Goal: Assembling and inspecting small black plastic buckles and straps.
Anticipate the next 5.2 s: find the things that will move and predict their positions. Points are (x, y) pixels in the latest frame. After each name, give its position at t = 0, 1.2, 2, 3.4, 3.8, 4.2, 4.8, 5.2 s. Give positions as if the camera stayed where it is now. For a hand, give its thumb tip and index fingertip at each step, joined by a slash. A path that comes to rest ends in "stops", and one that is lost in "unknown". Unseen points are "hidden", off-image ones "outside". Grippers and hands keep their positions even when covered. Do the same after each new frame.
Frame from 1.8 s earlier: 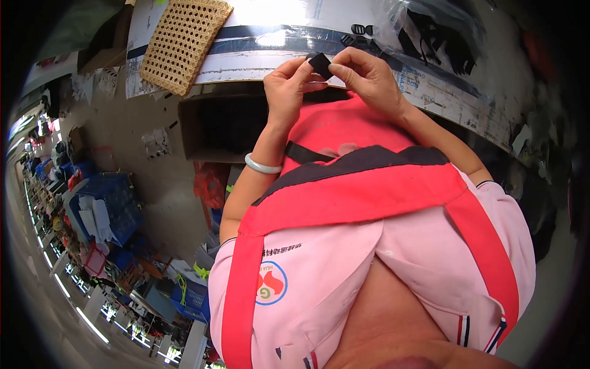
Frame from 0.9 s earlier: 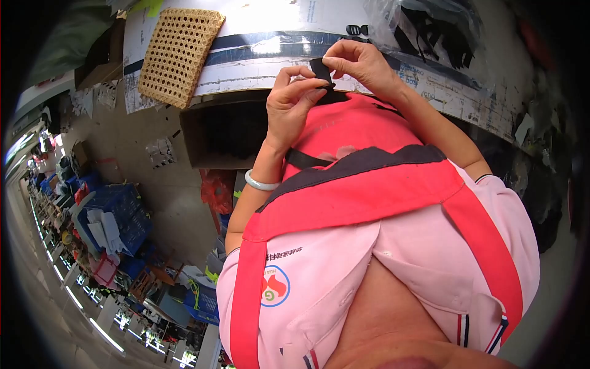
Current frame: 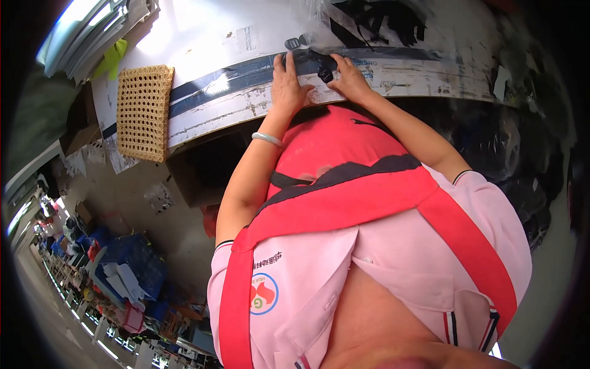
bunch of black plastic buckles: (325, 67) (292, 75) (305, 89) (287, 102) (289, 110) (282, 109) (272, 104) (265, 100)
black webbing strap: hidden hidden hidden (309, 55) (310, 46) (311, 40) (306, 91) (298, 100)
black plastic buckle: hidden hidden hidden (293, 70) (305, 78) (297, 77) (278, 75) (279, 74)
black webbing strap: hidden hidden hidden (323, 89) (312, 105) (320, 102) hidden hidden
left hand: (314, 89)/(296, 59) (287, 53)/(297, 56) (295, 66)/(311, 72) (291, 77)/(296, 81) (302, 87)/(309, 86) (300, 85)/(305, 88) (279, 85)/(281, 84) (279, 86)/(274, 79)
right hand: (330, 84)/(333, 56) (297, 77)/(288, 65) (312, 80)/(304, 74) (316, 51)/(313, 53) (316, 16)/(311, 19) (329, 9)/(328, 13) (295, 78)/(297, 84) (288, 68)/(286, 76)

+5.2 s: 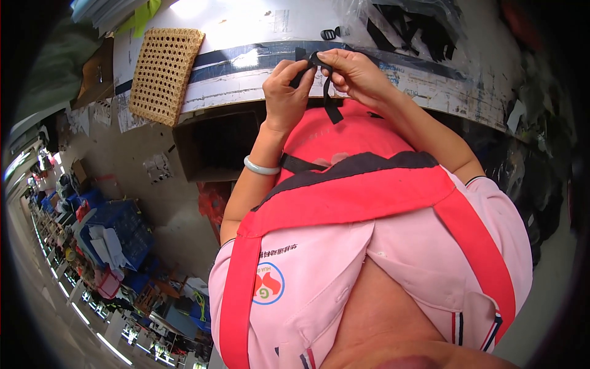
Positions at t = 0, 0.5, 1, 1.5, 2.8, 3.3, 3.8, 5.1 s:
bunch of black plastic buckles: (296, 80) (299, 96) (302, 103) hidden (285, 133) (270, 122) (275, 115) (274, 105)
black webbing strap: (327, 88) (313, 72) (317, 86) (298, 74) (218, 94) hidden hidden hidden
black plastic buckle: (314, 59) (307, 74) (310, 70) (309, 85) (212, 115) hidden hidden hidden
black plastic buckle: hidden hidden hidden hidden hidden (260, 107) (269, 78) (271, 75)
left hand: (312, 70)/(308, 62) (300, 67)/(313, 73) (304, 74)/(308, 70) (307, 93)/(306, 83) (284, 110)/(279, 97) (276, 105)/(242, 84) (271, 89)/(275, 81) (271, 80)/(275, 76)
right hand: (324, 54)/(320, 62) (317, 66)/(314, 64) (318, 77)/(325, 82) (316, 80)/(318, 87) (246, 75)/(238, 63) (274, 76)/(277, 78) (279, 84)/(280, 85) (286, 69)/(288, 70)

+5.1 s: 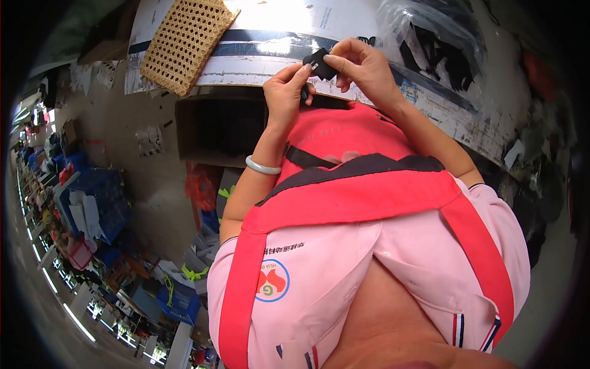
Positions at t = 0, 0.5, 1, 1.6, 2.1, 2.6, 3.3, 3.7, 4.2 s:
bunch of black plastic buckles: (304, 94) hidden hidden hidden hidden (324, 105) hidden hidden hidden
black webbing strap: (323, 65) (320, 81) (316, 84) hidden hidden hidden hidden hidden hidden
black plastic buckle: (311, 63) (316, 71) (315, 97) (300, 98) hidden hidden hidden hidden hidden
black webbing strap: hidden hidden hidden hidden hidden hidden (375, 94) (351, 96) (349, 82)
black plastic buckle: hidden hidden hidden hidden (339, 80) (336, 84) (351, 68) (341, 73) (341, 73)
left hand: (309, 68)/(312, 66) (311, 80)/(311, 71) (306, 104)/(308, 96) (316, 102)/(302, 68) (338, 96)/(337, 69) (333, 84)/(337, 88) (350, 76)/(350, 80) (339, 82)/(338, 79) (337, 84)/(337, 76)
right hand: (332, 61)/(331, 63) (327, 62)/(325, 69) (318, 74)/(319, 72) (315, 95)/(313, 98) (347, 73)/(344, 79) (412, 63)/(417, 60) (384, 71)/(378, 69) (351, 81)/(349, 90) (352, 70)/(348, 79)

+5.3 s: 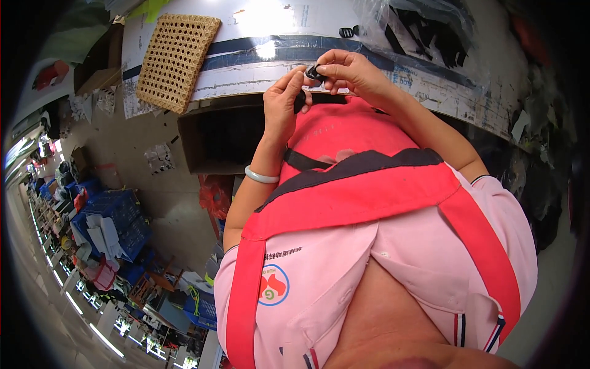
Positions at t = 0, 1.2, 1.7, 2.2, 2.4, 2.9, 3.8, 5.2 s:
bunch of black plastic buckles: (300, 101) hidden hidden (209, 161) (246, 118) hidden hidden hidden
black webbing strap: (319, 76) (310, 68) (318, 75) hidden hidden hidden hidden hidden
black plastic buckle: (313, 71) (316, 78) (324, 90) hidden hidden hidden hidden hidden
black webbing strap: hidden hidden hidden hidden hidden hidden (331, 63) (314, 75)
black plastic buckle: hidden hidden hidden hidden hidden (298, 99) (316, 73) (303, 68)
left hand: (307, 78)/(311, 76) (311, 85)/(312, 77) (316, 95)/(320, 88) (209, 145)/(206, 138) (243, 114)/(241, 100) (301, 100)/(303, 97) (318, 79)/(320, 81) (305, 71)/(309, 71)
right hand: (320, 68)/(317, 70) (321, 70)/(321, 79) (320, 64)/(322, 61) (387, 51)/(387, 48) (392, 37)/(396, 31) (402, 54)/(403, 49) (331, 68)/(328, 70) (322, 73)/(331, 80)

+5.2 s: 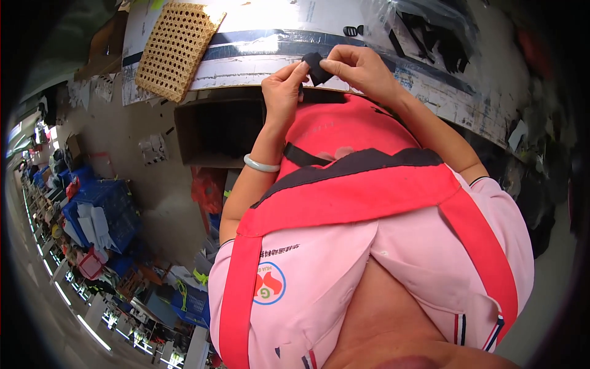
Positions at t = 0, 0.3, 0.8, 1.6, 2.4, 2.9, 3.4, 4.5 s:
bunch of black plastic buckles: hidden hidden hidden (252, 130) (302, 164) (297, 159) (292, 165) hidden
black plastic buckle: (307, 61) (314, 61) (324, 82) hidden hidden hidden hidden hidden
left hand: (308, 64)/(312, 65) (310, 67)/(311, 63) (312, 86)/(315, 78) (248, 121)/(247, 113) (303, 158)/(308, 160) (297, 156)/(300, 156) (292, 162)/(295, 160) (299, 146)/(302, 148)
right hand: (326, 67)/(334, 75) (323, 64)/(331, 76) (325, 65)/(324, 67) (346, 90)/(344, 89) (330, 120)/(322, 111) (310, 105)/(311, 94) (320, 86)/(318, 78) (276, 138)/(271, 133)

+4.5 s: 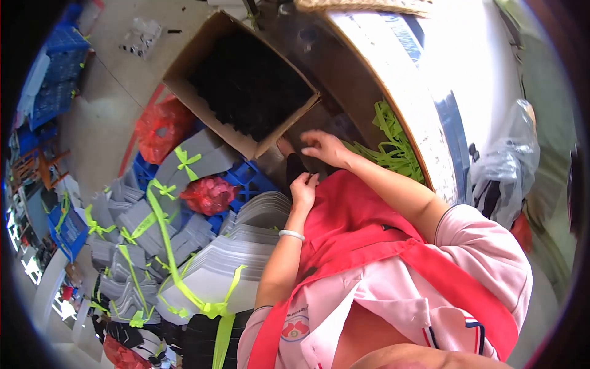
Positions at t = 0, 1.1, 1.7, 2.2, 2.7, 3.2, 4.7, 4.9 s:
bunch of black plastic buckles: hidden (430, 212) hidden hidden (473, 187) hidden (273, 102) (374, 125)
black webbing strap: hidden (470, 163) (489, 239) (486, 228) (505, 195) (503, 196) hidden hidden
black plastic buckle: hidden (444, 199) (485, 201) (495, 187) (500, 186) (503, 177) hidden hidden
black webbing strap: hidden (489, 186) (489, 186) (489, 186) (489, 186) (489, 186) (493, 176) (485, 167)
left hand: (316, 174)/(316, 178) (446, 198)/(442, 198) (480, 211)/(475, 207) (486, 194)/(490, 188) (495, 174)/(488, 174) (498, 181)/(499, 175) (284, 87)/(283, 80) (379, 115)/(383, 106)
right hand: (308, 150)/(305, 139) (462, 175)/(464, 175) (489, 221)/(481, 218) (502, 199)/(492, 187) (513, 206)/(510, 195) (504, 195)/(501, 183) (480, 172)/(484, 170) (475, 167)/(479, 164)

